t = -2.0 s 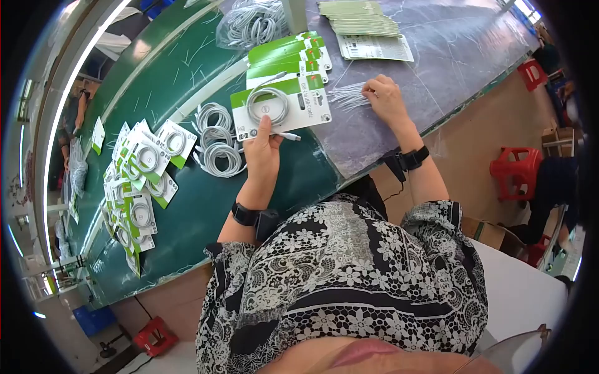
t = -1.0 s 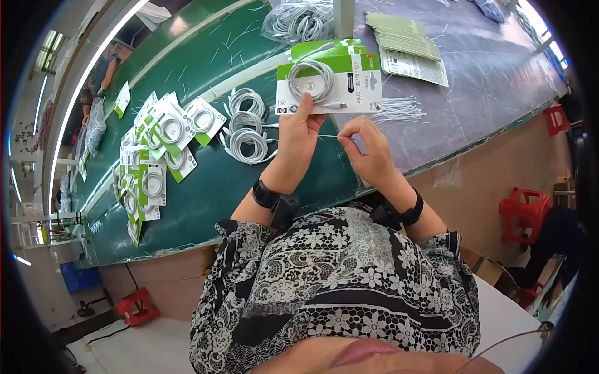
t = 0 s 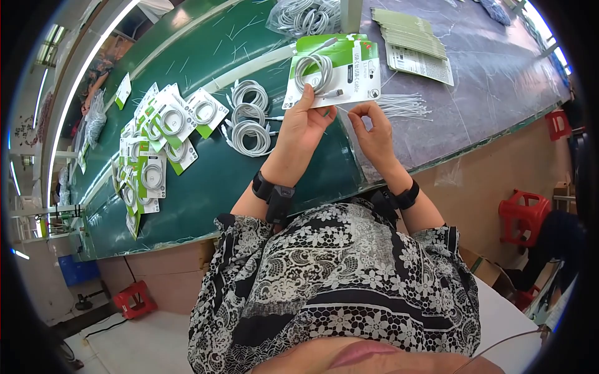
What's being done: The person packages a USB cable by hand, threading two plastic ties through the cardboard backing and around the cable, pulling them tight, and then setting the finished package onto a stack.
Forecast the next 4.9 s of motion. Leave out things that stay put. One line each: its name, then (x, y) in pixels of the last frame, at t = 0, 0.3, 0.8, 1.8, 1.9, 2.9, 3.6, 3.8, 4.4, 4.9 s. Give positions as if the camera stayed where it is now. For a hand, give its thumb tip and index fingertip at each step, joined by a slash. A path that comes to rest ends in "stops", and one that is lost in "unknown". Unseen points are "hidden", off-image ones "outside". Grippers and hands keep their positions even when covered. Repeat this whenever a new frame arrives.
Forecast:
green and white cardboard backing card: (333, 77) (334, 76) (346, 88) (346, 94) (346, 93) (388, 128) (393, 102) (390, 100) (397, 120) (389, 122)
coiled white USB cable: (314, 74) (315, 76) (325, 83) (339, 91) (341, 91) hidden hidden hidden hidden hidden
left hand: (307, 85)/(315, 80) (308, 86)/(314, 80) (315, 95)/(325, 91) (330, 108)/(328, 96) (332, 109)/(329, 96) (367, 151)/(366, 126) (366, 120)/(363, 98) (362, 120)/(354, 95) (362, 132)/(366, 109) (355, 134)/(358, 112)
right hand: (352, 115)/(355, 112) (350, 113)/(353, 111) (347, 113)/(346, 100) (356, 126)/(348, 115) (356, 128)/(350, 119) (362, 136)/(366, 125) (348, 123)/(367, 99) (343, 127)/(354, 100) (334, 169)/(320, 146) (342, 163)/(330, 144)

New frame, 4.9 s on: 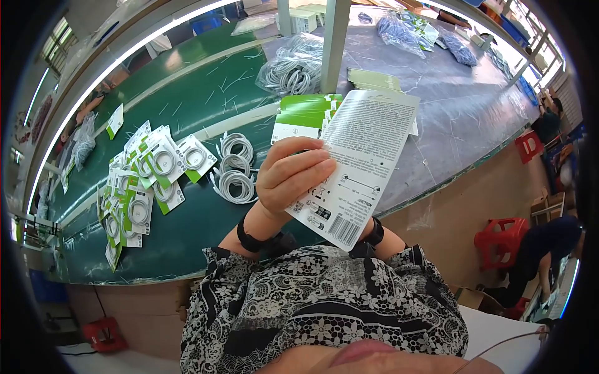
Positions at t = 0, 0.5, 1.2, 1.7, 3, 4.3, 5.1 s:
green and white cardboard backing card: (356, 168) (361, 177) (311, 116) (319, 126) (337, 149) (312, 141) (319, 143)
coiled white USB cable: hidden hidden (316, 122) (320, 127) hidden (310, 141) (316, 149)
white plastic zip tie: hidden hidden (325, 161) (324, 148) hidden hidden hidden
left hand: (331, 179)/(333, 162) (335, 186)/(337, 168) (303, 140)/(295, 127) (314, 146)/(303, 128) (323, 159)/(318, 149) (303, 157)/(295, 140) (281, 156)/(300, 148)
right hand: (319, 207)/(309, 191) (324, 192)/(318, 180) (340, 177)/(335, 171) (334, 147)/(336, 145) (332, 153)/(334, 148) (323, 153)/(326, 136) (352, 141)/(338, 141)

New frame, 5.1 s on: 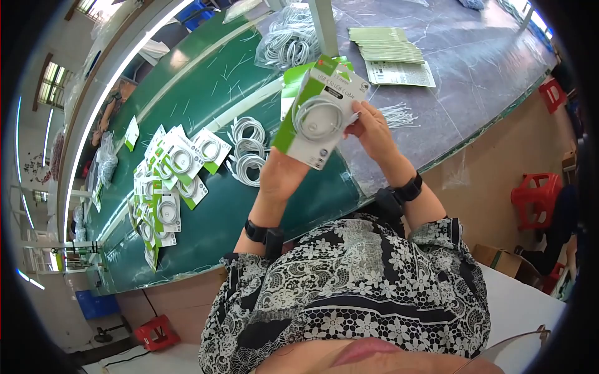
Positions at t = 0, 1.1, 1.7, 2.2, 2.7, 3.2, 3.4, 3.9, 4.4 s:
green and white cardboard backing card: (320, 112) (318, 129) (321, 131) (299, 142) (312, 133) (293, 106) (279, 103) stops
coiled white USB cable: (318, 119) (328, 130) (333, 129) (303, 138) (314, 128) (292, 104) hidden hidden hidden
white plastic zip tie: hidden hidden hidden hidden hidden (331, 131) (317, 133) (302, 135) (301, 134)
left hand: (280, 134)/(300, 122) (314, 137)/(323, 134) (320, 143)/(323, 135) (293, 153)/(291, 143) (299, 145)/(300, 136) (288, 123)/(298, 122) (283, 125)/(289, 125) stops
right hand: (358, 103)/(343, 105) (339, 124)/(338, 114) (340, 152)/(332, 142) (364, 135)/(365, 131) (381, 126)/(381, 124) (347, 134)/(349, 133) (336, 136)/(337, 134) (321, 137)/(321, 134) (320, 137)/(320, 134)

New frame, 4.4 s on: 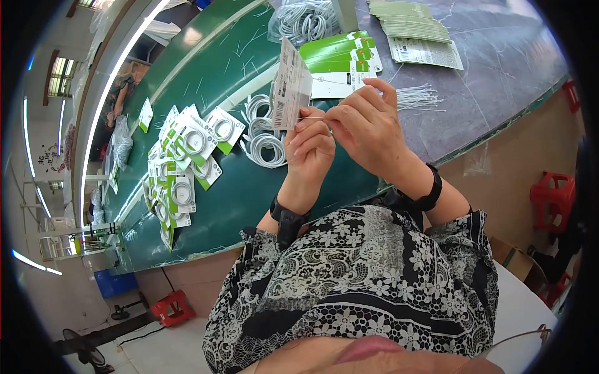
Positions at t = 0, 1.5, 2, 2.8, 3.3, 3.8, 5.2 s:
green and white cardboard backing card: (290, 84) (329, 98) (324, 98) (327, 101) (333, 105) (356, 148) (362, 163)
white plastic zip tie: (314, 118) hidden hidden (341, 121) (344, 125) hidden hidden
left hand: (296, 111)/(301, 111) (327, 115)/(324, 99) (327, 117)/(323, 101) (327, 123)/(325, 108) (329, 121)/(323, 106) (347, 151)/(341, 130) (351, 162)/(342, 142)
right hand: (336, 121)/(336, 119) (383, 93)/(396, 62) (365, 96)/(379, 68) (353, 129)/(351, 129) (357, 132)/(358, 131) (366, 143)/(356, 134) (374, 158)/(346, 150)

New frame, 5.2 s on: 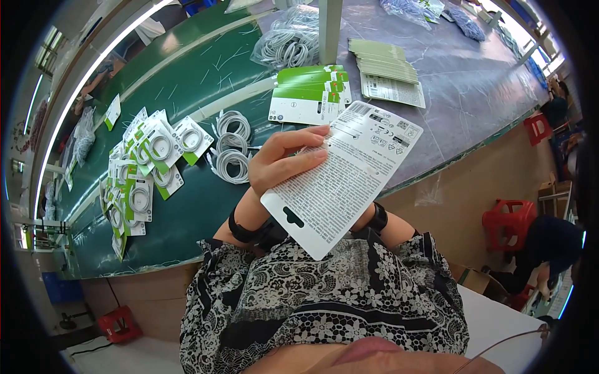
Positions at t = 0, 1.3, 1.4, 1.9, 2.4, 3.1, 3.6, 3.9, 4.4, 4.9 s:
green and white cardboard backing card: (342, 176) (308, 129) (308, 125) (312, 130) (347, 183) (330, 138) (313, 131) (317, 135) (312, 139) (311, 140)
coiled white USB cable: hidden (333, 130) (331, 127) (335, 132) (336, 135) (337, 138) (325, 127) (326, 134) (321, 143) (320, 143)
white plastic zip tie: hidden (330, 144) (329, 144) (331, 148) (328, 156) (324, 165) (318, 148) (317, 152) hidden hidden
left hand: (330, 175)/(328, 155) (305, 148)/(291, 123) (306, 147)/(290, 122) (308, 150)/(295, 127) (332, 182)/(329, 161) (308, 154)/(316, 144) (302, 148)/(308, 136) (299, 149)/(306, 137) (294, 150)/(304, 140) (297, 152)/(302, 143)
right hand: (342, 178)/(316, 170) (343, 149)/(346, 142) (345, 150)/(346, 144) (341, 152)/(344, 144) (345, 170)/(348, 161) (332, 155)/(336, 127) (323, 142)/(320, 124) (317, 150)/(313, 130) (307, 162)/(310, 132) (314, 158)/(318, 129)

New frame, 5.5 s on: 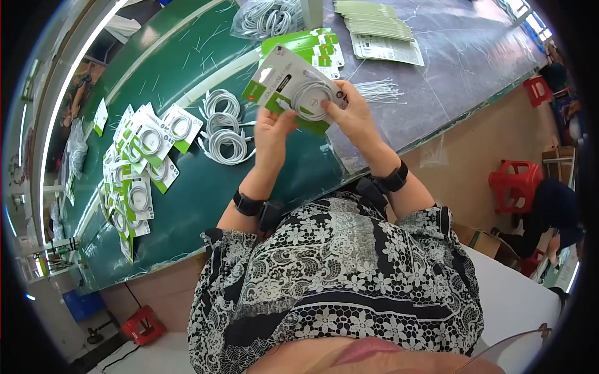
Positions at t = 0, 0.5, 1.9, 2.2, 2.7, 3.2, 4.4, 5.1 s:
green and white cardboard backing card: (295, 90) (288, 104) (287, 88) (288, 88) (300, 84) (292, 80) (353, 167) (352, 169)
coiled white USB cable: (311, 99) (300, 110) hidden hidden (304, 86) (311, 91) hidden hidden
white plastic zip tie: hidden hidden (301, 107) (301, 108) (316, 112) (330, 115) hidden (322, 105)
left hand: (297, 111)/(294, 101) (300, 125)/(301, 117) (285, 105)/(287, 103) (285, 105)/(289, 104) (295, 98)/(310, 91) (309, 111)/(312, 96) (326, 139)/(323, 112) (327, 143)/(323, 116)
right hand: (322, 104)/(325, 88) (340, 108)/(341, 97) (324, 111)/(324, 107) (321, 112)/(321, 109) (340, 105)/(341, 92) (344, 120)/(339, 116) (343, 127)/(339, 107) (336, 122)/(308, 127)

